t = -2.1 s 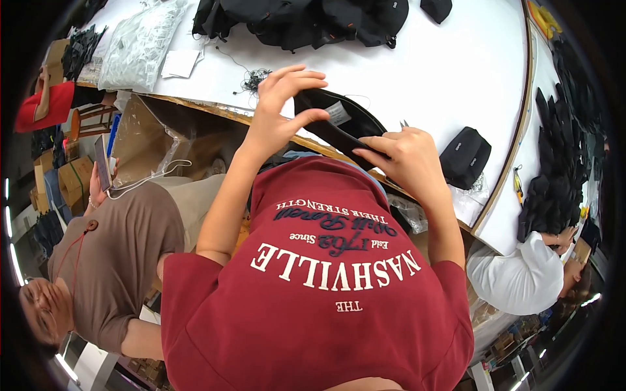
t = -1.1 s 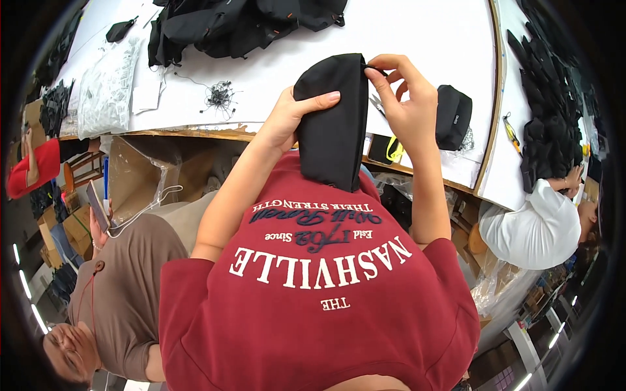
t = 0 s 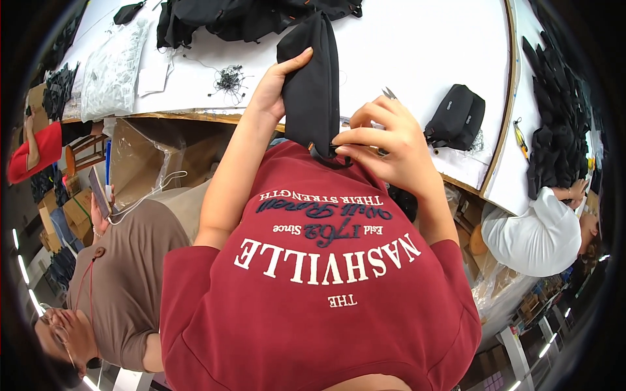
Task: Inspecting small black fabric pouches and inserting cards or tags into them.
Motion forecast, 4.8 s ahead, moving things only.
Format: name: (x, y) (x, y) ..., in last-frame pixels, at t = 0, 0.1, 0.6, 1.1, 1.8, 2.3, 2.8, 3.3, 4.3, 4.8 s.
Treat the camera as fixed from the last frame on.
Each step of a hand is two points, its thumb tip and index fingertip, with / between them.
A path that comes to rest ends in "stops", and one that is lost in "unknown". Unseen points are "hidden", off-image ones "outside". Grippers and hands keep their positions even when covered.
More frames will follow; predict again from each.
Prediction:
black zip pouch: (312, 90) (309, 87) (305, 89) (290, 99) (275, 106) (294, 94) (272, 80) (286, 86) (288, 153) (310, 146)
thin black tag string: hidden (341, 79) (341, 79) (326, 74) (305, 69) hidden hidden hidden (311, 68) (311, 68)
left hand: (304, 51)/(317, 54) (298, 50)/(312, 51) (292, 52)/(306, 51) (288, 68)/(292, 57) (268, 79)/(272, 69) (297, 77)/(293, 71) (250, 69)/(262, 64) (264, 86)/(261, 61) (239, 120)/(238, 100) (291, 163)/(308, 138)
right hand: (353, 146)/(350, 138) (352, 133)/(353, 126) (360, 100)/(360, 99) (351, 97)/(354, 84) (324, 41)/(318, 56) (323, 72)/(327, 70) (297, 112)/(288, 78) (336, 90)/(332, 63) (347, 176)/(325, 165) (351, 159)/(333, 145)

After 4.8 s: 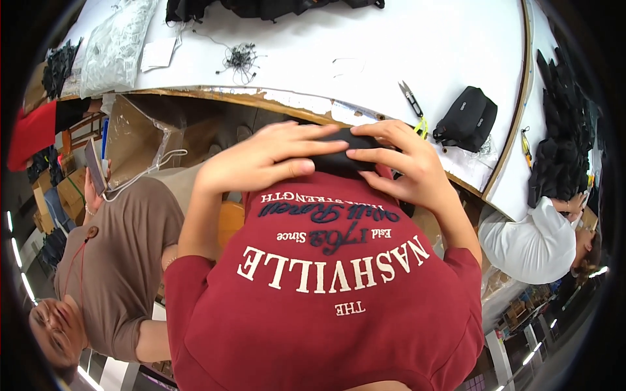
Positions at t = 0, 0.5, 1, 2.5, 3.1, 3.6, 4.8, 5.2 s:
black zip pouch: (337, 152) (405, 22) (399, 27) stops
black zip pouch: hidden hidden hidden outside outside outside (321, 56) (297, 32)
black and white hang tag: hidden hidden (162, 59) (266, 42) (281, 75) (302, 59) (310, 74) (304, 69)
thin black tag string: (344, 60) hidden hidden (294, 23) (297, 47) (293, 31) hidden hidden
left hand: (308, 165)/(329, 139) (222, 76)/(220, 71) (174, 58)/(153, 56) (274, 43)/(276, 32) (294, 49)/(293, 58) (284, 5)/(281, 8) (307, 75)/(314, 72) (281, 48)/(284, 49)
right hand: (373, 167)/(357, 150) (389, 57)/(394, 45) (353, 84)/(358, 84) (301, 32)/(308, 33) (301, 56)/(307, 53) (300, 49)/(302, 53) (315, 77)/(315, 75) (324, 66)/(327, 69)

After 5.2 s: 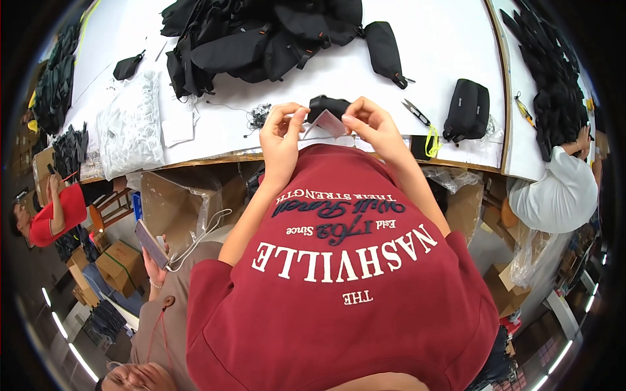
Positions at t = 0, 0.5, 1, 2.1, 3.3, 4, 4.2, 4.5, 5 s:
black zip pouch: (329, 106) (329, 106) (339, 137) (370, 151) (327, 150) (331, 144) (328, 143) (325, 139) (324, 123)
black and white hang tag: (328, 125) (335, 127) (352, 159) (383, 165) (388, 193) hidden hidden hidden (386, 178)
left hand: (303, 112)/(305, 111) (332, 133)/(335, 141) (335, 136)/(336, 151) (365, 170)/(364, 167) (323, 170)/(335, 162) (325, 164)/(334, 151) (322, 162)/(332, 150) (323, 158)/(333, 146) (321, 146)/(327, 135)
right hand: (344, 119)/(346, 120) (351, 121)/(346, 116) (347, 133)/(344, 126) (346, 149)/(346, 137) (350, 160)/(349, 150) (351, 157)/(349, 150) (349, 155)/(349, 148) (349, 152)/(351, 146) (348, 141)/(351, 136)

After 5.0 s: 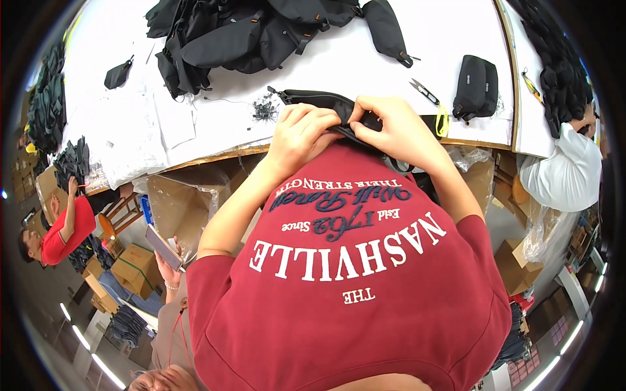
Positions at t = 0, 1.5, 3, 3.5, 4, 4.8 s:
black zip pouch: (333, 110) (332, 117) (300, 101) (308, 95) (296, 97) (304, 108)
black and white hang tag: (401, 164) (426, 51) hidden hidden hidden hidden
small white desiccant packet: hidden hidden (176, 99) (164, 76) hidden hidden
left hand: (330, 133)/(336, 121) (319, 130)/(319, 120) (185, 93)/(175, 101) (169, 76)/(160, 80) (263, 95)/(236, 71) (262, 94)/(261, 81)
right hand: (359, 126)/(361, 121) (452, 74)/(430, 64) (316, 111)/(325, 107) (330, 112)/(333, 107) (327, 123)/(329, 114) (386, 150)/(385, 147)

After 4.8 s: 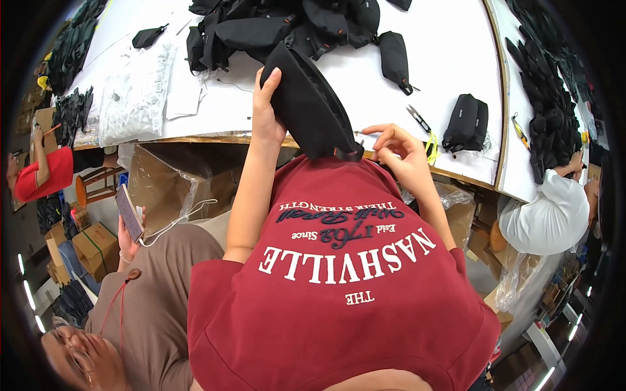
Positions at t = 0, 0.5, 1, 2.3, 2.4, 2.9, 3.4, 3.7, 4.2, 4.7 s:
black zip pouch: (308, 103) (337, 123) (329, 107) (353, 85) (350, 94) (426, 56) (417, 63) stops
thin black tag string: (239, 89) (239, 89) (239, 89) (239, 89) (239, 89) (241, 91) (243, 94) (244, 95) (290, 94) (323, 96)
left hand: (278, 72)/(279, 64) (337, 75)/(341, 73) (320, 51)/(329, 61) (331, 77)/(336, 71) (325, 82)/(328, 83) (278, 79)/(277, 76) (247, 105)/(242, 94) (238, 96)/(236, 89) (292, 90)/(289, 90) (309, 108)/(305, 108)
right hand: (379, 149)/(378, 146) (370, 71)/(366, 61) (353, 110)/(353, 108) (374, 93)/(377, 72) (378, 103)/(374, 91) (413, 81)/(409, 74) (378, 117)/(372, 116) (369, 116)/(363, 116) (316, 95)/(306, 104) (359, 71)/(342, 79)

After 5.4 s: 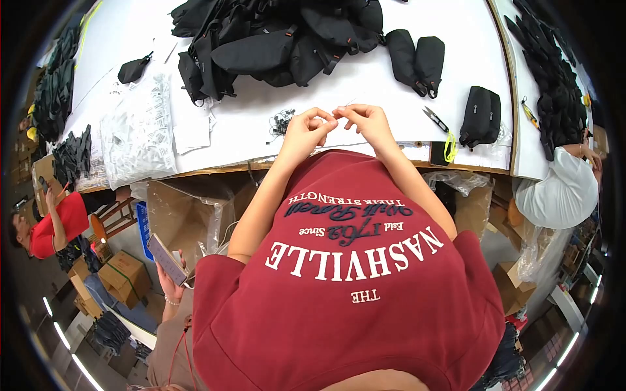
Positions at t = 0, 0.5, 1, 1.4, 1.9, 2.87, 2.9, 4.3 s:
black zip pouch: (311, 62) (311, 62) (311, 62) (311, 62) (311, 62) (315, 56) (314, 57) (327, 90)
black and white hang tag: hidden hidden (190, 126) (313, 133) (325, 128) (350, 121) (351, 119) (369, 121)
thin black tag string: (335, 116) (330, 118) (325, 120) (319, 122) (339, 116) (376, 90) (376, 89) (388, 135)
left hand: (335, 124)/(332, 125) (223, 108)/(199, 107) (203, 127)/(180, 127) (318, 132)/(318, 118) (329, 133)/(329, 121) (333, 77)/(326, 74) (328, 74)/(317, 70) (353, 123)/(355, 121)
right hand: (340, 110)/(335, 115) (366, 102)/(363, 116) (352, 118)/(348, 127) (333, 121)/(337, 127) (342, 123)/(346, 126) (365, 105)/(362, 110) (367, 103)/(364, 108) (386, 120)/(384, 114)

